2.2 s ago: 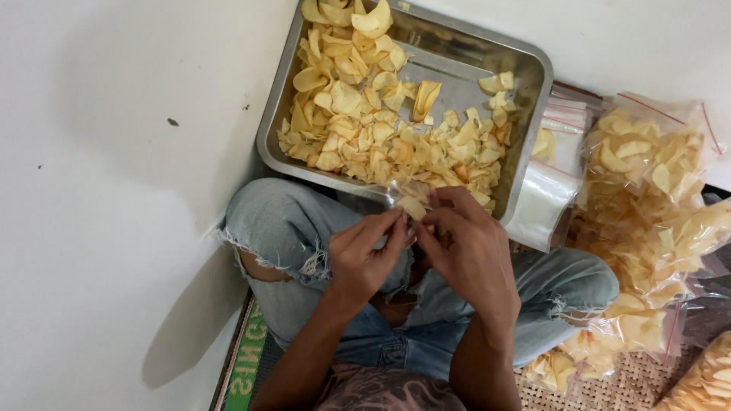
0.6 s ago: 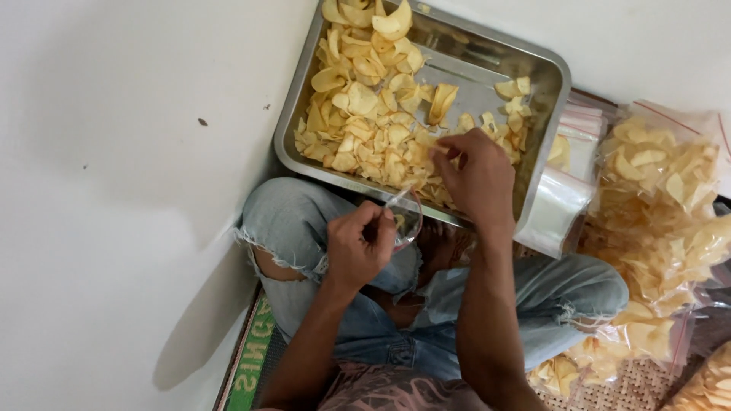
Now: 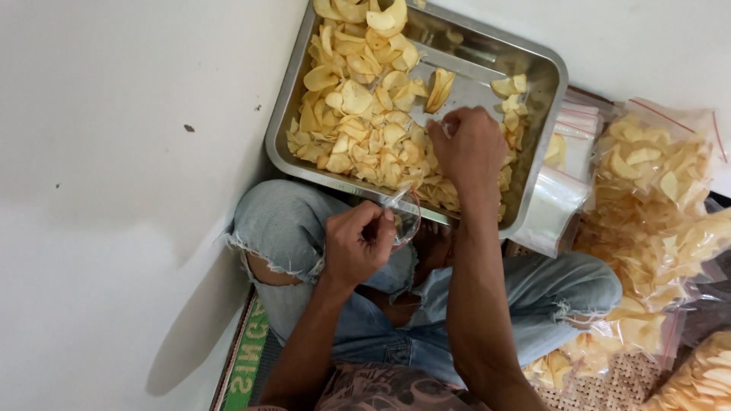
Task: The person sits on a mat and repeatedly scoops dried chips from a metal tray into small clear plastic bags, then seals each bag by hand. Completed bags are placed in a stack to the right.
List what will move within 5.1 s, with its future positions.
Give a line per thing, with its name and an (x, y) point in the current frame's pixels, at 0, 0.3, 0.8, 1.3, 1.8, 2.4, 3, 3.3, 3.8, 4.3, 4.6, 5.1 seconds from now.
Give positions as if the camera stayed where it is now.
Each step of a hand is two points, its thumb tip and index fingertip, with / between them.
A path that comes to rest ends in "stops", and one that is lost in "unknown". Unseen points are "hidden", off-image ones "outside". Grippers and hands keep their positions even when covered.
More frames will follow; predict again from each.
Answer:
small clear zip bag: (401, 216) (400, 219) (401, 218) (401, 219) (405, 221) (410, 226) (400, 242) (389, 234) (388, 227) (389, 227) (393, 230) (413, 243)
folded golden chip: (439, 90) (429, 93) (433, 125) (440, 152) (477, 200) (431, 240) (389, 244) hidden hidden hidden hidden hidden
broad rounded yellow chip: hidden hidden (405, 117) (405, 117) (405, 117) (405, 117) (405, 117) (405, 117) (405, 117) (418, 133) (421, 161) (421, 245)
left hand: (386, 207)/(385, 235) (390, 216)/(380, 238) (387, 210)/(386, 236) (386, 212)/(385, 238) (394, 217)/(394, 237) (396, 226)/(398, 247) (423, 269)/(411, 284) (389, 245)/(382, 270) (376, 225)/(379, 253) (372, 225)/(380, 243) (376, 228)/(383, 248) (403, 243)/(402, 265)
right hand: (431, 129)/(446, 127) (421, 104)/(443, 106) (433, 144)/(449, 135) (445, 166)/(447, 162) (458, 179)/(459, 180) (434, 242)/(436, 239) (408, 236)/(404, 242) (399, 240)/(388, 240) (406, 142)/(420, 137) (433, 155)/(436, 157) (442, 175)/(445, 177) (436, 261)/(430, 260)

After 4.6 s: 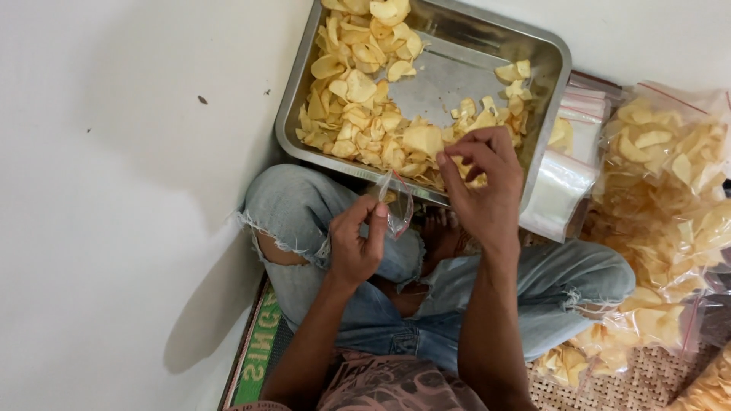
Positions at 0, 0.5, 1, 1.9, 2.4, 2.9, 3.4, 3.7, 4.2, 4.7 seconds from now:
small clear zip bag: (395, 205) (413, 215) (418, 216) (400, 210) (383, 196) (391, 195) (397, 196) (401, 197) (400, 198) (390, 198)
broad rounded yellow chip: (423, 139) (421, 215) (424, 220) hidden hidden hidden hidden hidden hidden hidden
pale curved chip: hidden hidden hidden hidden hidden hidden (417, 138) (411, 187) hidden hidden
left hand: (378, 203)/(385, 224) (404, 216)/(404, 239) (415, 220)/(417, 243) (410, 221)/(409, 241) (367, 193)/(377, 212) (386, 197)/(387, 214) (385, 193)/(392, 212) (392, 197)/(397, 214) (397, 201)/(402, 219) (379, 200)/(385, 218)
right hand: (442, 150)/(444, 152) (434, 229)/(428, 226) (442, 227)/(434, 225) (428, 218)/(419, 219) (386, 134)/(387, 130) (386, 120)/(392, 119) (428, 150)/(437, 146) (421, 197)/(432, 195) (407, 196)/(403, 196) (395, 94)/(372, 72)

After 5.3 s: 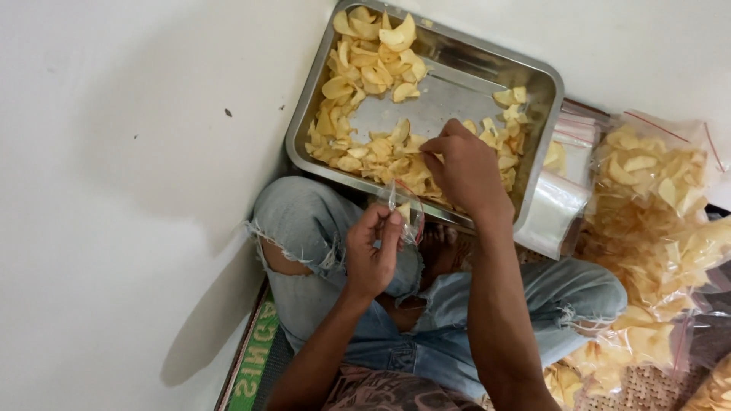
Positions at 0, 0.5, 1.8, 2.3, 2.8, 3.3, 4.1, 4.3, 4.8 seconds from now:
small clear zip bag: (404, 212) (411, 216) (374, 222) (389, 219) (396, 223) (392, 216) (394, 216) (394, 217) (380, 215)
pale oval chip: hidden (429, 142) (369, 215) (388, 214) hidden hidden hidden hidden hidden
half-moon yellow chip: hidden hidden hidden hidden hidden hidden (412, 137) (412, 164) (384, 211)
left hand: (394, 214)/(401, 227) (398, 217)/(409, 229) (378, 229)/(387, 250) (379, 225)/(386, 238) (388, 218)/(387, 238) (392, 215)/(390, 228) (387, 220)/(390, 223) (381, 218)/(390, 224) (383, 218)/(396, 233)
right hand: (424, 157)/(423, 156) (442, 140)/(445, 141) (388, 220)/(385, 220) (396, 206)/(397, 205) (403, 228)/(396, 223) (415, 142)/(409, 128) (423, 141)/(427, 137) (421, 165)/(431, 167) (399, 216)/(402, 217)

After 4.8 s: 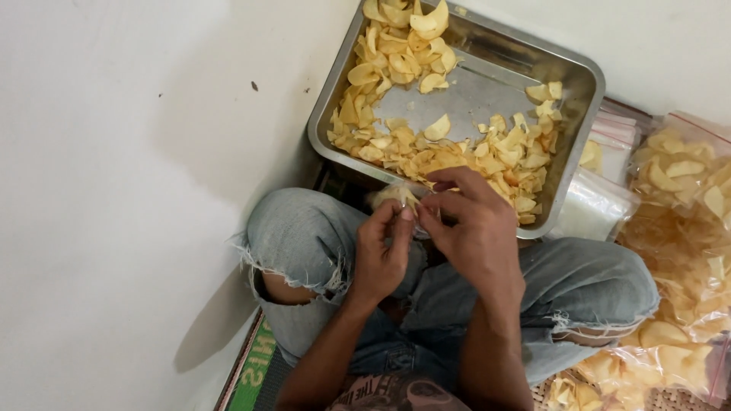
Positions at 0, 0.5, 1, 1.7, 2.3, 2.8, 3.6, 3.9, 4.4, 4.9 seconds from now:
small clear zip bag: (401, 204) (401, 207) (406, 209) (415, 211) (404, 197) (418, 198) (424, 202) (420, 202) stops
left hand: (404, 207)/(416, 225) (399, 207)/(411, 224) (401, 209)/(409, 223) (407, 206)/(408, 223) (395, 193)/(402, 200) (411, 195)/(416, 208) (418, 198)/(415, 214) (414, 197)/(414, 213) stops
right hand: (422, 205)/(424, 207) (421, 213)/(412, 206) (425, 206)/(416, 211) (426, 213)/(421, 207) (357, 121)/(372, 112) (417, 137)/(427, 130) (443, 151)/(437, 143) (436, 151)/(435, 144) (443, 139)/(440, 134) (442, 140)/(440, 134)

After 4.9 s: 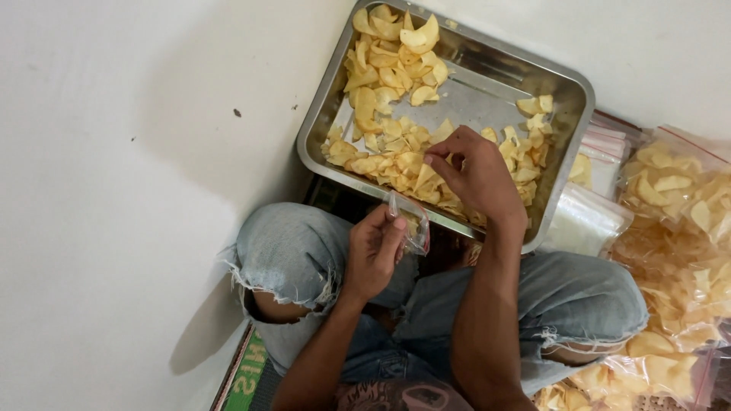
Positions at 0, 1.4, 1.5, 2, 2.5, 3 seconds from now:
small clear zip bag: (408, 223) (400, 219) (403, 221) (407, 224) (440, 214) (446, 204)
round golden chip: hidden (420, 223) (414, 224) (419, 220) (426, 216) (425, 205)
left hand: (399, 217)/(401, 232) (389, 207)/(399, 234) (391, 208)/(399, 237) (399, 204)/(411, 232) (414, 229)/(392, 194) (449, 252)/(425, 198)
right hand: (431, 158)/(430, 152) (435, 218)/(439, 220) (428, 221)/(437, 224) (418, 220)/(406, 212) (479, 208)/(482, 214) (446, 260)/(474, 217)

